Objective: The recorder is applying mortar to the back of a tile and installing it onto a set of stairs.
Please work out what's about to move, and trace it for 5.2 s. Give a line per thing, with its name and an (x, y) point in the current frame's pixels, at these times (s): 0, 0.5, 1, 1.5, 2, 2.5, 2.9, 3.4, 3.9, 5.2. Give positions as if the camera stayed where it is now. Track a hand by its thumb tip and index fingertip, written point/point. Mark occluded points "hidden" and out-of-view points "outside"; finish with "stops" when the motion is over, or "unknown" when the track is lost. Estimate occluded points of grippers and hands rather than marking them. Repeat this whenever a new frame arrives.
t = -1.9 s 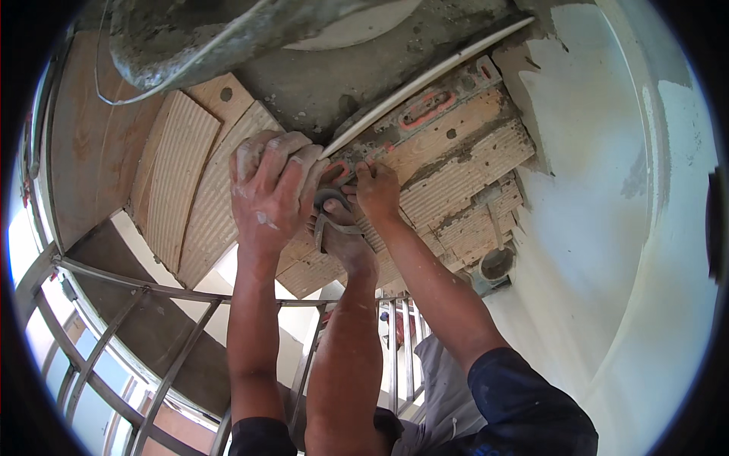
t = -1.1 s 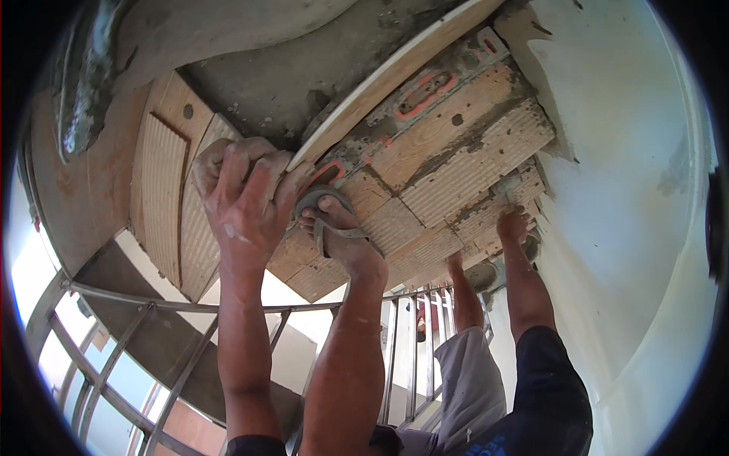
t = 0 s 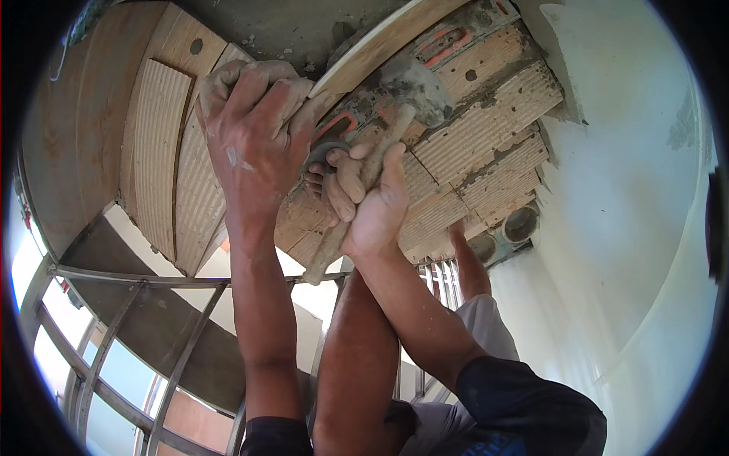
rubber mallet with wooden handle: (399, 123) (394, 119) (380, 134) (380, 124) (428, 129) (486, 116) (372, 154) (349, 133) (364, 171) (443, 151)
left hand: (308, 106)/(301, 90) (308, 105)/(302, 90) (310, 107)/(301, 91) (312, 106)/(308, 88) (336, 97)/(311, 78) (398, 42)/(361, 31) (383, 41)/(366, 14) (373, 40)/outside (386, 38)/(376, 8) (387, 37)/(360, 19)
right hand: (413, 148)/(365, 147) (411, 140)/(366, 145) (400, 145)/(358, 150) (406, 141)/(365, 157) (424, 152)/(385, 164) (451, 135)/(404, 135) (386, 161)/(344, 172) (397, 137)/(363, 151) (397, 174)/(366, 188) (429, 148)/(394, 153)

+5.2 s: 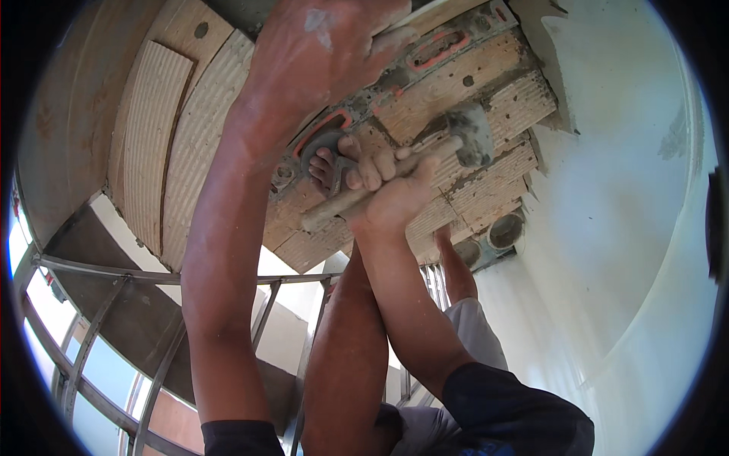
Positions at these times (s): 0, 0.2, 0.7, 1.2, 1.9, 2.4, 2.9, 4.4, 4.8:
rubber mallet with wooden handle: (447, 149) (408, 124) (400, 116) (447, 146) (412, 100) (434, 154) (395, 138) (382, 126) (419, 149)
left hand: (395, 38)/(370, 18) (395, 42)/(376, 20) (399, 37)/(379, 16) (410, 35)/(381, 16) (410, 35)/(374, 17) (335, 94)/(317, 69) (315, 100)/(311, 81) (312, 94)/(307, 73) (315, 102)/(311, 79)
right hand: (424, 150)/(389, 154) (412, 144)/(374, 152) (400, 132)/(366, 146) (434, 155)/(397, 155) (425, 134)/(389, 142) (436, 170)/(403, 173) (397, 164)/(366, 176) (395, 151)/(362, 151) (383, 143)/(346, 144)

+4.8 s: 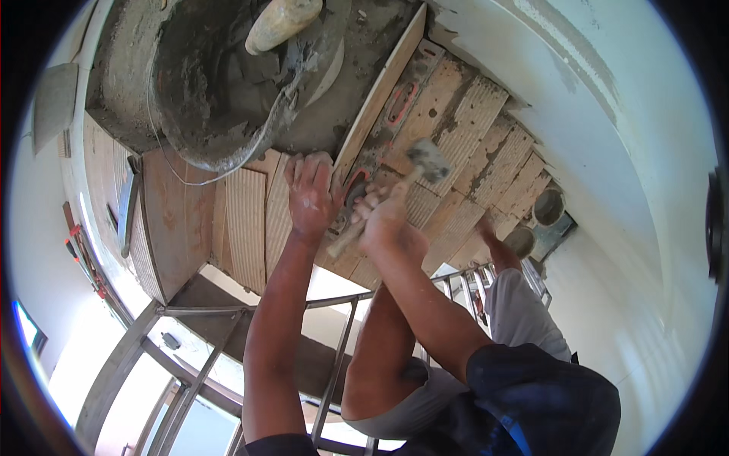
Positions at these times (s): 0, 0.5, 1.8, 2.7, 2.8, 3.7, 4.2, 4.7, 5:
rubber mallet with wooden handle: (413, 176) (408, 149) (449, 127) (396, 170) (411, 179) (401, 167) (386, 160) (416, 143) (439, 130)
right hand: (389, 181)/(367, 190) (407, 159)/(386, 171) (439, 137)/(416, 143) (399, 180)/(377, 194) (406, 180)/(383, 194) (398, 178)/(379, 193) (398, 181)/(378, 192) (410, 157)/(391, 172) (437, 147)/(419, 161)

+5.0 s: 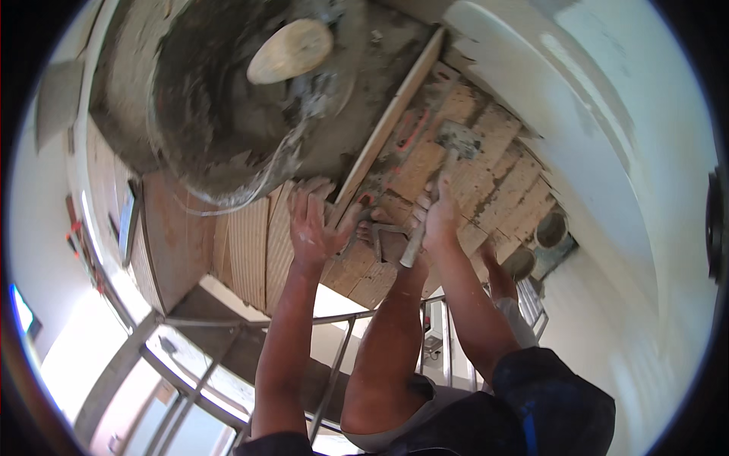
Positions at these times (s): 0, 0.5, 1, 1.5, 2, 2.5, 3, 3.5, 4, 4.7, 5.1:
rubber mallet with wooden handle: (451, 160) (473, 170) (455, 165) (454, 182) (426, 170) (411, 158) (443, 178) (465, 187) (449, 163) (439, 174) (423, 180)
left hand: (353, 205)/(333, 188) (369, 152)/(344, 153) (372, 147)/(352, 143) (373, 146)/(347, 143) (374, 145)/(348, 143) (375, 147)/(348, 146) (374, 149)/(348, 146) (371, 150)/(353, 142) (370, 151)/(347, 150) (370, 155)/(358, 145) (379, 153)/(366, 142)
right hand: (447, 176)/(428, 190) (468, 187)/(452, 199) (448, 181)/(427, 190) (437, 191)/(413, 197) (417, 192)/(399, 207) (417, 188)/(396, 198) (430, 195)/(410, 204) (456, 196)/(433, 197) (433, 185)/(412, 194) (427, 193)/(406, 200) (422, 206)/(407, 221)

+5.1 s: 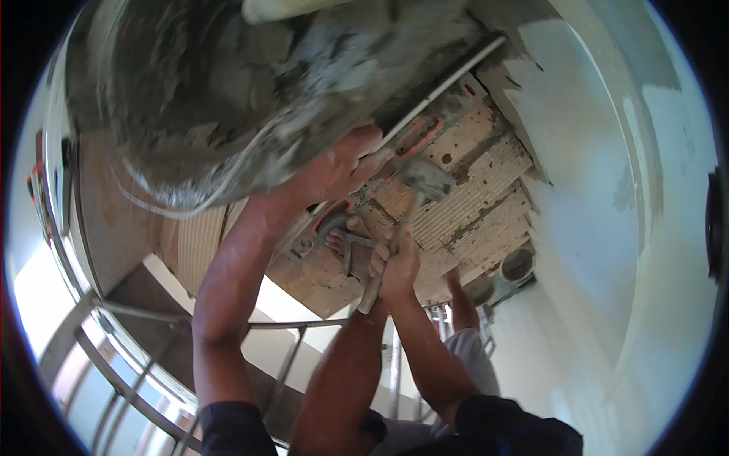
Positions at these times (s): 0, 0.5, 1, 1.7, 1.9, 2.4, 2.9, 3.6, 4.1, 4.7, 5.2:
rubber mallet with wooden handle: (418, 198) (406, 216) (391, 227) (457, 218) (433, 204) (426, 227) (405, 212) (401, 197) (422, 212) (419, 191) (407, 200)
left hand: (384, 159)/(371, 142) (394, 155)/(393, 128) (386, 148)/(386, 124) (386, 156)/(378, 129) (381, 158)/(375, 131) (379, 157)/(382, 128) (383, 153)/(378, 129) (387, 153)/(379, 127) (387, 153)/(376, 132) stops
right hand: (410, 227)/(389, 240) (414, 229)/(397, 244) (404, 234)/(389, 251) (453, 233)/(431, 240) (420, 215)/(397, 227) (417, 234)/(381, 220) (402, 218)/(374, 222) (419, 218)/(388, 225) (412, 216)/(378, 224) (424, 209)/(398, 216) (403, 215)/(376, 225)

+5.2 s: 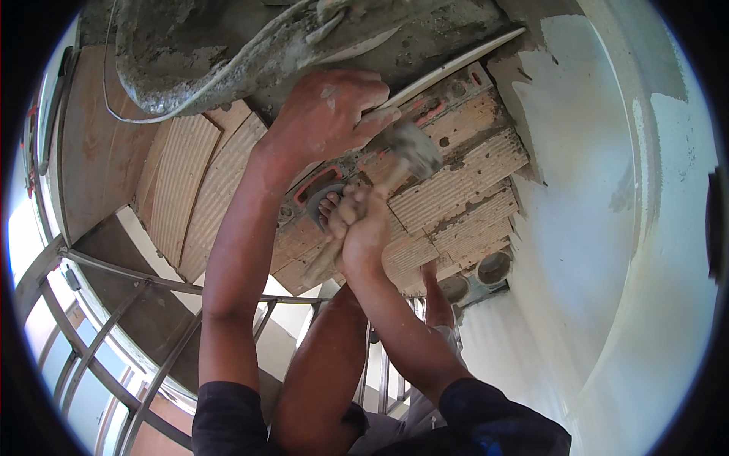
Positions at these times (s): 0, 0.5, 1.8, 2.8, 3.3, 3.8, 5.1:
rubber mallet with wooden handle: (399, 172) (417, 168) (454, 180) (453, 185) (453, 185) (453, 185) (467, 188)
left hand: (392, 114)/(377, 94) (377, 127)/(348, 118) (423, 112)/(433, 82) (330, 166)/(320, 145) (316, 171)/(304, 159) (317, 170)/(304, 157) (310, 176)/(301, 167)
right hand: (392, 189)/(362, 197) (400, 186)/(372, 192) (435, 191)/(443, 205) (521, 47)/(522, 42) (519, 41)/(517, 36) (517, 46)/(514, 37) (428, 192)/(430, 192)

